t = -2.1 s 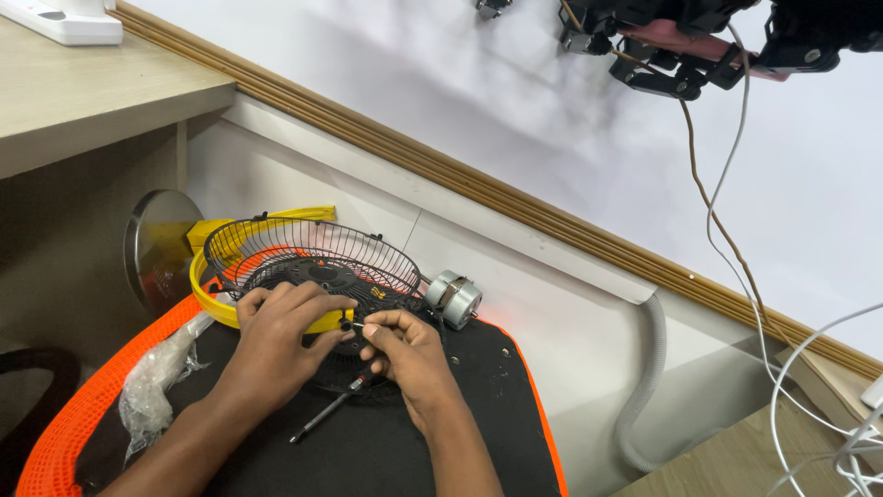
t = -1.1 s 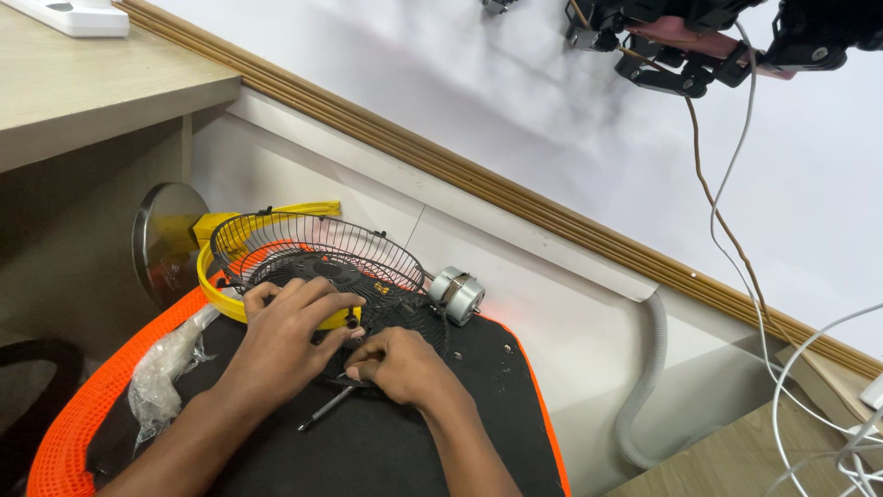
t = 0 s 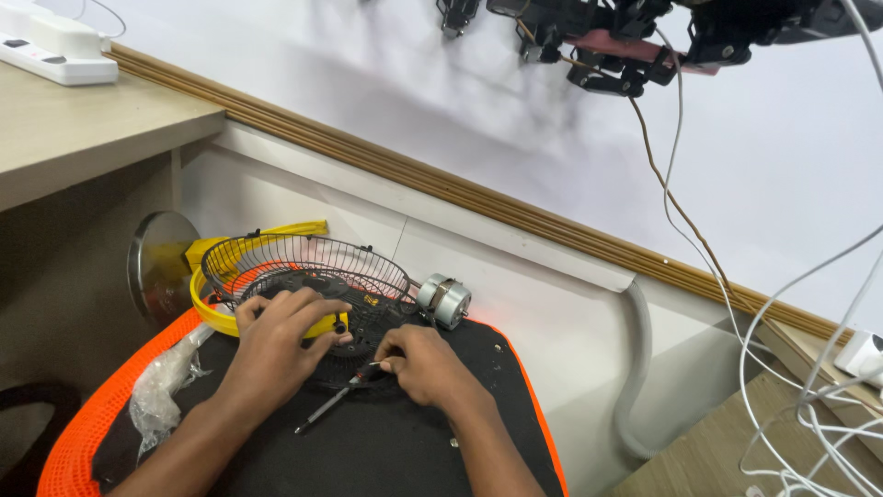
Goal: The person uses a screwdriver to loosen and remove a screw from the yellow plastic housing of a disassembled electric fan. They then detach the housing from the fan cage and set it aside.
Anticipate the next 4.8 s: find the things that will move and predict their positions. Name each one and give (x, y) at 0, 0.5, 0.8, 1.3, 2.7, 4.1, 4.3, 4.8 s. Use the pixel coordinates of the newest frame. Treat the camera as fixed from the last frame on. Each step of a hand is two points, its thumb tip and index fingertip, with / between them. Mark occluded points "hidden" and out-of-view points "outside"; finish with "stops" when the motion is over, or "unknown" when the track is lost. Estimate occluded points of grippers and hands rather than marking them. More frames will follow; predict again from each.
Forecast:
yellow fan bracket with round metal base: (200, 273) (200, 279) (199, 276) (194, 271) (203, 282) (217, 274) stops
black wire fan cage: (308, 276) (315, 295) (308, 295) (303, 289) (322, 296) (357, 321) stops
small yellow plastic cap: (344, 320) (341, 321) (342, 320) (342, 324) (343, 319) (384, 288) (389, 277) (402, 262)
left hand: (340, 342)/(346, 311) (340, 344)/(342, 311) (339, 344)/(343, 310) (336, 345)/(342, 316) (334, 336)/(327, 306) (334, 358)/(346, 332) (338, 353)/(345, 325) (340, 342)/(342, 312)
right hand: (380, 365)/(383, 362) (392, 383)/(376, 381) (389, 384)/(378, 381) (380, 383)/(370, 379) (348, 336)/(345, 305) (373, 300)/(390, 281) (376, 291)/(393, 276) (388, 273)/(408, 260)

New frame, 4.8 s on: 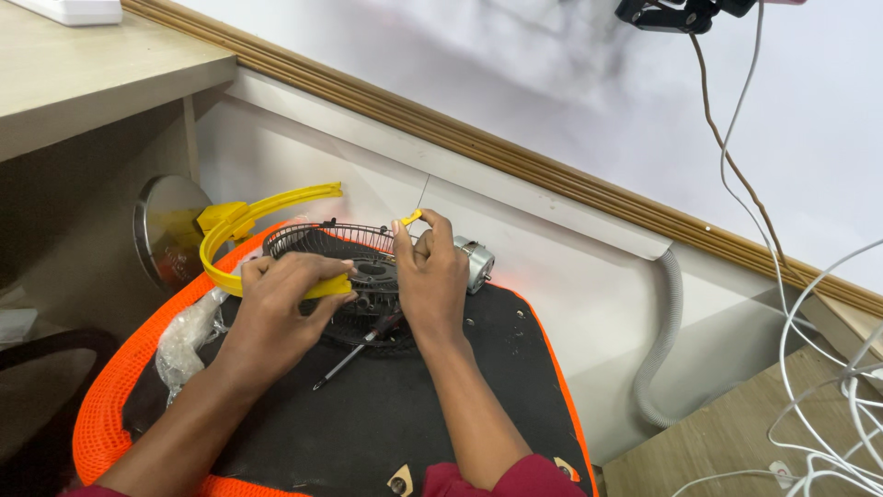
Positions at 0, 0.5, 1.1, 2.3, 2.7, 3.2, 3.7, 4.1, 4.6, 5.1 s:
yellow fan bracket with round metal base: (217, 232) (218, 231) (225, 193) (252, 211) (249, 209) (236, 216) stops
small yellow plastic cap: (411, 218) (415, 237) (418, 246) (406, 268) (386, 274) (403, 247) (400, 244) (397, 248) (373, 287) (367, 290)
left hand: (348, 300)/(348, 269) (353, 310)/(354, 261) (352, 255)/(354, 217) (359, 289)/(357, 251) (357, 288)/(362, 255) (346, 318)/(359, 279) (352, 331)/(372, 299) (352, 327)/(367, 297) (351, 321)/(366, 287) (351, 313)/(350, 288)
right hand: (397, 229)/(417, 216) (401, 249)/(422, 236) (404, 259)/(425, 241) (394, 278)/(403, 265) (377, 291)/(387, 279) (399, 259)/(411, 246) (393, 251)/(406, 244) (389, 260)/(406, 240) (372, 301)/(379, 279) (369, 305)/(374, 284)

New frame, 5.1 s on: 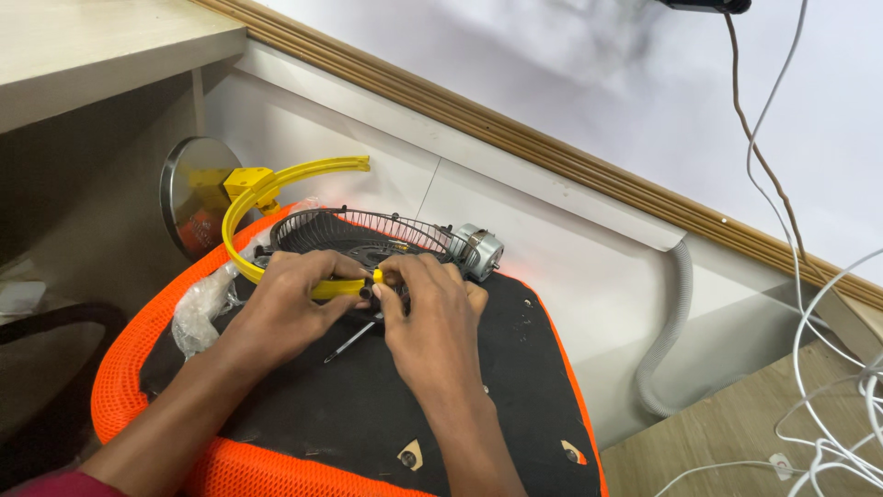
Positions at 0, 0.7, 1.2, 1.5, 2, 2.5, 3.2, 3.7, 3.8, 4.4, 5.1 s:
left hand: (359, 298)/(359, 273) (358, 300)/(360, 269) (361, 304)/(364, 270) (360, 301)/(363, 269) (362, 301)/(367, 262) (357, 305)/(370, 267) (365, 296)/(371, 262) (360, 283)/(367, 248) (360, 283)/(368, 245) (364, 282)/(369, 247) (361, 290)/(370, 252)
right hand: (378, 291)/(383, 270) (380, 290)/(373, 277) (378, 291)/(375, 277) (373, 291)/(372, 285) (373, 292)/(372, 287) (373, 295)/(358, 287) (438, 303)/(426, 306) (394, 302)/(396, 303) (391, 301)/(403, 316) (374, 305)/(388, 325) (395, 303)/(377, 286)

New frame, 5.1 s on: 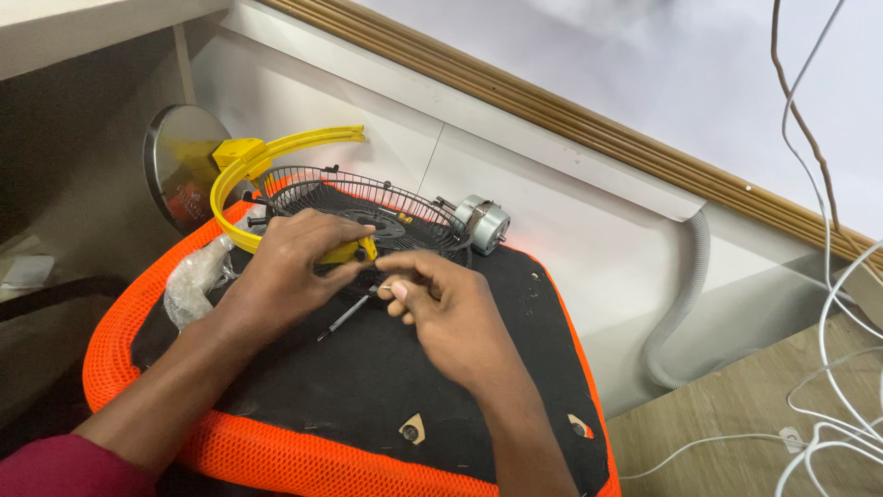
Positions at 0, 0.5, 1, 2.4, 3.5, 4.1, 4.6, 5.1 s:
black wire fan cage: (362, 217) (361, 212) (362, 212) (370, 227) (381, 227) (371, 229) stops
small yellow plastic cap: (370, 248) (370, 250) (368, 251) (363, 263) (367, 259) (386, 258) (393, 246) (390, 248)
left hand: (362, 269)/(370, 230) (357, 275)/(368, 234) (354, 269)/(362, 234) (348, 271)/(355, 240) (345, 271)/(359, 238) (363, 269)/(375, 239) (379, 263)/(389, 228) (379, 270)/(385, 232)
right hand: (397, 283)/(378, 265) (382, 258)/(379, 224) (370, 272)/(364, 221) (366, 287)/(360, 242) (367, 275)/(365, 229) (379, 279)/(388, 235) (384, 269)/(400, 220) (399, 275)/(397, 229)

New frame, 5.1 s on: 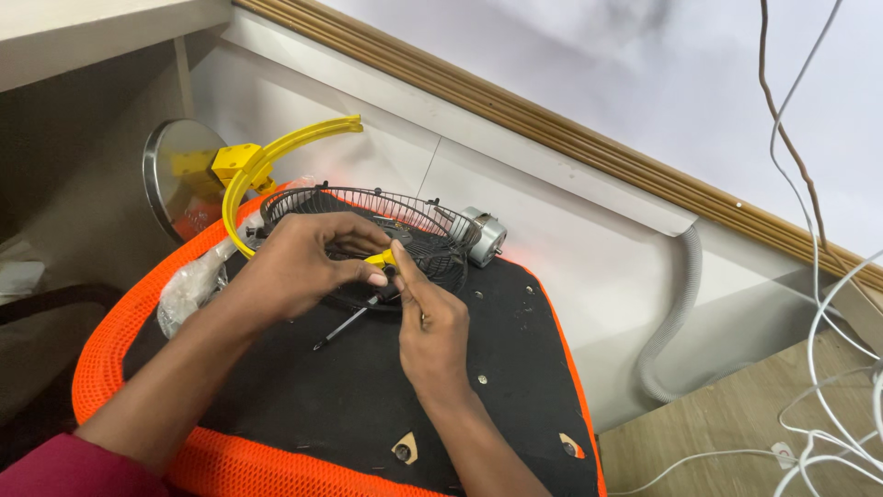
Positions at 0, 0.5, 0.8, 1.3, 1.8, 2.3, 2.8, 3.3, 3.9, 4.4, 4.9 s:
yellow fan bracket with round metal base: (241, 178) (243, 180) (246, 180) (249, 177) (249, 177) (251, 176) (251, 177) (256, 174) stops
left hand: (379, 279)/(385, 242) (379, 280)/(394, 249) (378, 278)/(392, 249) (378, 281)/(391, 252) (378, 283)/(387, 258) (381, 286)/(390, 257) (372, 280)/(379, 256) (369, 283)/(374, 259) (365, 280)/(371, 255) (365, 278)/(370, 246) (369, 275)/(369, 241)
right hand: (399, 284)/(398, 240) (392, 281)/(400, 249) (422, 252)/(419, 265) (408, 250)/(389, 248) (402, 260)/(392, 254) (399, 263)/(397, 251) (401, 258)/(383, 251) (395, 258)/(392, 254) (389, 255)/(392, 258) (390, 245)/(393, 249) (392, 259)/(389, 263)

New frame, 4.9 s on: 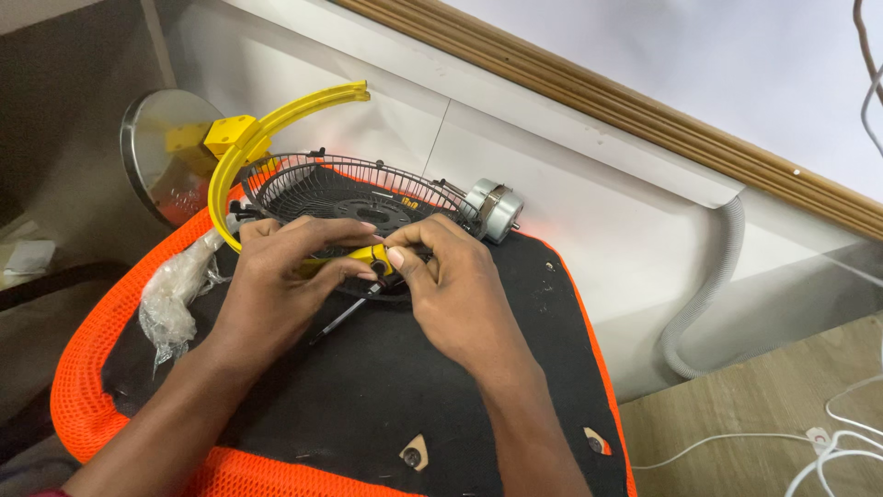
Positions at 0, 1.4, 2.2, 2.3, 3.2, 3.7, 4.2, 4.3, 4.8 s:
black wire fan cage: (359, 204) (363, 201) (363, 206) (364, 206) (373, 210) stops
small yellow plastic cap: (384, 258) (373, 221) (367, 219) (365, 219) (363, 217) (373, 240) (374, 243) (372, 247) (366, 229)
left hand: (367, 269)/(365, 231) (349, 230)/(358, 203) (333, 225)/(350, 204) (339, 225)/(347, 203) (335, 230)/(349, 208) (344, 247)/(356, 223) (357, 266)/(360, 229) (358, 271)/(365, 227) (350, 255)/(354, 198)
right hand: (391, 251)/(389, 255) (392, 293)/(401, 273) (410, 288)/(404, 287) (416, 285)/(410, 288) (368, 258)/(367, 212) (367, 295)/(377, 262) (365, 297)/(375, 253) (365, 298)/(374, 256) (378, 288)/(371, 241)

